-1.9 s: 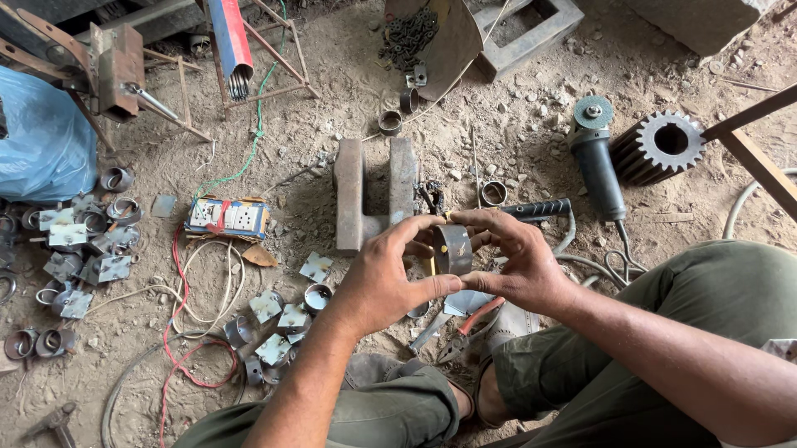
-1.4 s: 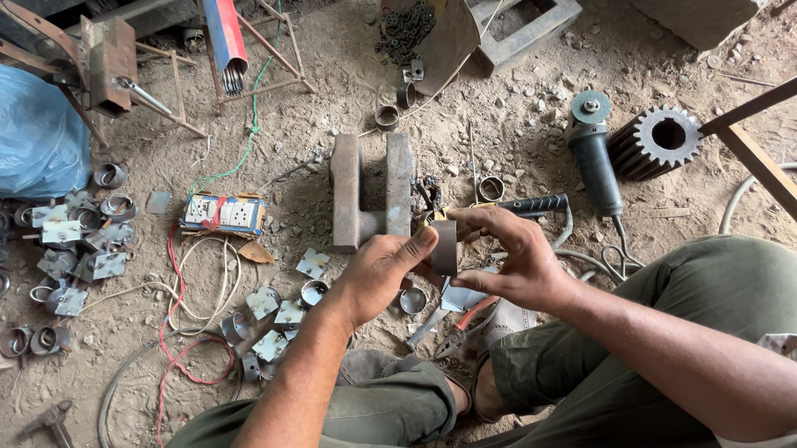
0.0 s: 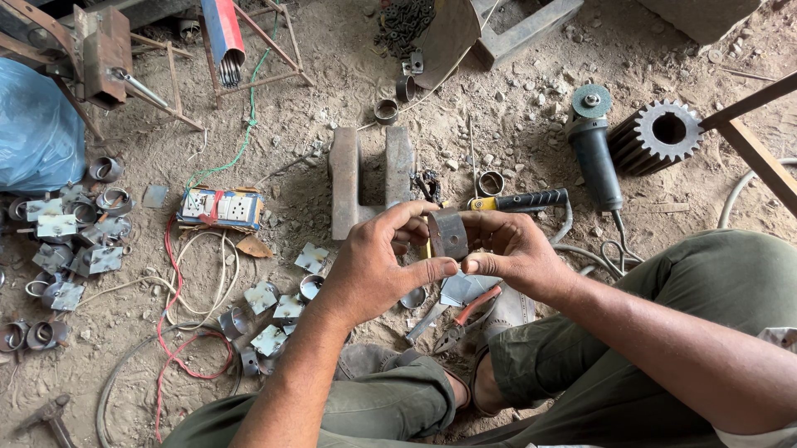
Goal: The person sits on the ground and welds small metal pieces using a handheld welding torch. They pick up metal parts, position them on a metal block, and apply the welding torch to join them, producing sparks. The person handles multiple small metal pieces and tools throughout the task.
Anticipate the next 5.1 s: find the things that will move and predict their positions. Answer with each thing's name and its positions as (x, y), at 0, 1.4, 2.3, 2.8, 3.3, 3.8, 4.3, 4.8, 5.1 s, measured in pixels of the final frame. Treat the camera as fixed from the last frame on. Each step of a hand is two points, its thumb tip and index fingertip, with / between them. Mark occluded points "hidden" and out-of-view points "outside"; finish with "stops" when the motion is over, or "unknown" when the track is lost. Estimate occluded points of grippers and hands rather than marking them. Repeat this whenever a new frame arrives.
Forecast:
short steel pipe ring: (448, 235) (455, 241) (452, 243) (448, 248) (457, 237) (433, 229) (386, 205) (396, 216) (396, 216)
left hand: (459, 271)/(436, 208) (456, 290)/(445, 206) (459, 287)/(441, 206) (433, 244)/(444, 262) (423, 225)/(421, 240) (364, 211)/(348, 195) (367, 227)/(346, 221) (367, 229)/(346, 214) (373, 234)/(351, 221)
right hand: (468, 269)/(448, 219) (454, 277)/(472, 188) (455, 279)/(465, 200) (459, 279)/(458, 217) (468, 277)/(457, 205) (460, 253)/(451, 204) (415, 216)/(397, 191) (472, 228)/(477, 224) (487, 287)/(484, 271)

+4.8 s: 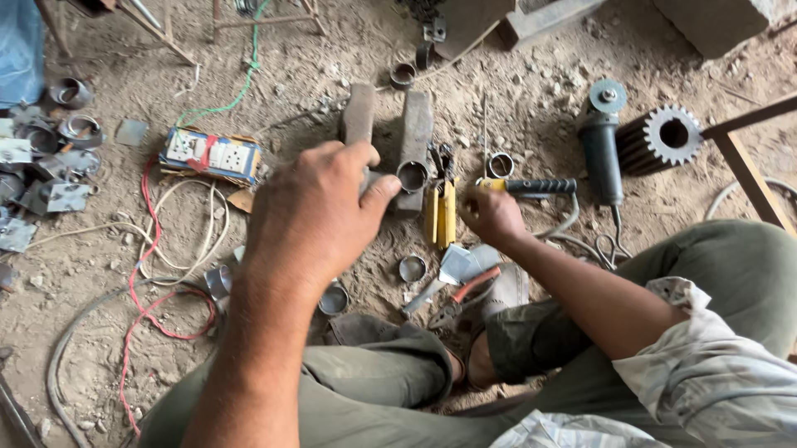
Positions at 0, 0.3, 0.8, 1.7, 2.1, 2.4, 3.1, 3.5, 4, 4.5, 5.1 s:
small square metal plate: (458, 263) (458, 263) (450, 259) (412, 181) stops
left hand: (396, 186)/(369, 169) (398, 193)/(371, 178) (395, 189)/(369, 174) (371, 181)/(341, 172) (374, 182)/(344, 175) (371, 185)/(344, 177) stops
right hand: (460, 207)/(464, 204) (465, 267)/(462, 251) (448, 268)/(459, 256) (413, 171)/(414, 157) (419, 203)/(415, 164) (419, 203)/(421, 160) (416, 204)/(418, 146) stops

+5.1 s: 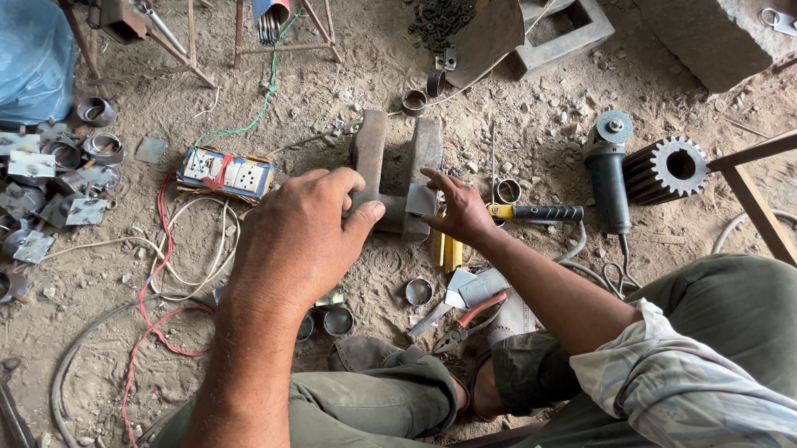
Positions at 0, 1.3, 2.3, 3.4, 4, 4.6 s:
red-handled pliers: (467, 324) (467, 324) (467, 324) (445, 236) (403, 222) (403, 220)
yellow and black welding electrode holder: (537, 213) (537, 213) (537, 213) (537, 213) (538, 215) (591, 167)
left hand: (380, 210)/(353, 201) (551, 423)/(543, 423) (479, 202)/(425, 245) (465, 294)/(433, 269) (411, 230)/(389, 246) (403, 231)/(385, 238)
right hand: (424, 219)/(423, 168) (509, 248)/(490, 196) (487, 317)/(473, 294) (448, 264)/(437, 259) (519, 241)/(520, 211) (575, 198)/(567, 183)

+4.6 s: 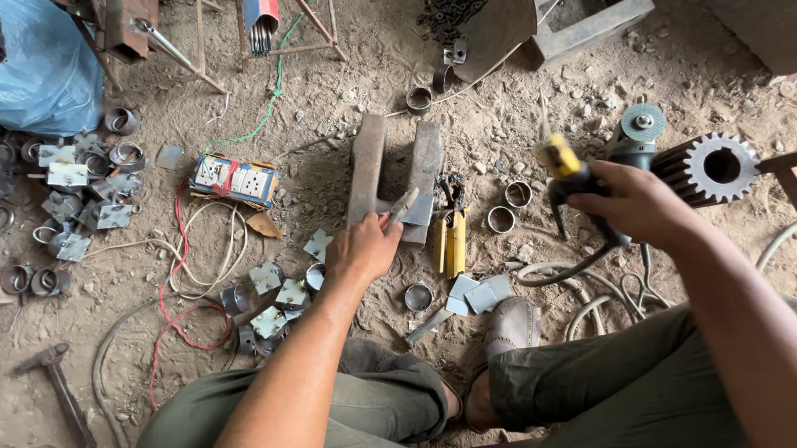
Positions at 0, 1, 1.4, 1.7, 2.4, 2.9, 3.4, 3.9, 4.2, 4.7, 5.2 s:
yellow and black welding electrode holder: (575, 180) (564, 242) (543, 251) stops
left hand: (395, 227)/(380, 231) (400, 242)/(388, 231) (397, 243)/(383, 235) (396, 245)/(382, 235) (394, 246)/(380, 238) (394, 247)/(380, 240) (395, 246)/(380, 238) (397, 243)/(384, 235) (394, 244)/(384, 234) (398, 244)/(384, 234) (387, 245)/(382, 241)
right hand: (581, 203)/(576, 185) (539, 266)/(554, 246) (522, 277)/(539, 259) (520, 280)/(538, 260) stops

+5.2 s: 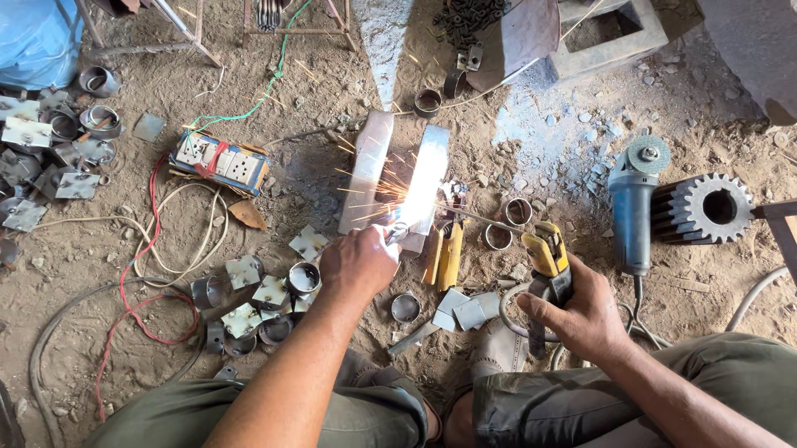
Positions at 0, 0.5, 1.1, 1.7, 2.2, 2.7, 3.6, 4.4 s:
yellow and black welding electrode holder: (548, 271) (550, 273) (547, 274) (562, 267) (578, 329) (558, 316) stops
left hand: (385, 249)/(378, 243) (397, 248)/(383, 236) stops
right hand: (521, 300)/(537, 278) (523, 302)/(534, 262) (521, 303)/(536, 282) (535, 296)/(552, 271) (546, 355)/(563, 324) (529, 343)/(541, 300) (535, 342)/(548, 300) (529, 341)/(547, 314)

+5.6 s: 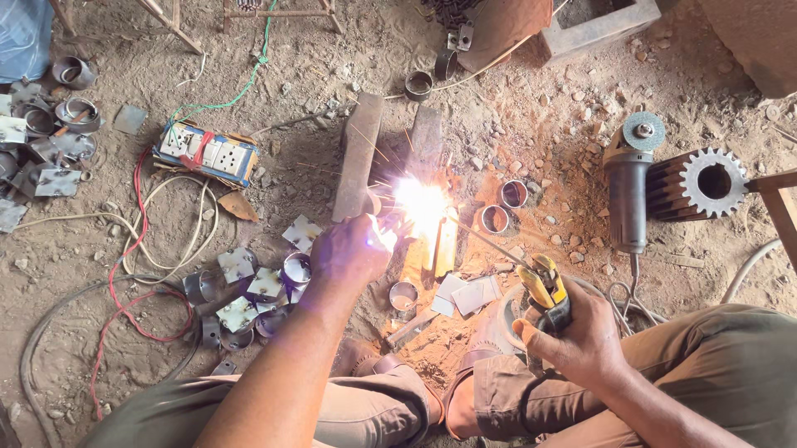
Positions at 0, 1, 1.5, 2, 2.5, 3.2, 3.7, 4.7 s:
yellow and black welding electrode holder: (547, 300) (549, 297) (546, 297) (547, 297) (547, 297) (567, 286) (565, 276) (510, 270)
left hand: (390, 222)/(372, 231) (391, 237)/(376, 229) (391, 237)/(373, 235) (392, 238)/(375, 233) (392, 228)/(374, 232) (393, 236)/(379, 233) (392, 239)/(376, 237) (387, 234)/(373, 236)
right hand: (521, 327)/(538, 305) (522, 324)/(535, 287) (523, 325)/(540, 307) (521, 324)/(540, 303) (521, 325)/(539, 303) (531, 311)/(553, 291) (528, 307)/(545, 278) (482, 298)/(500, 253)

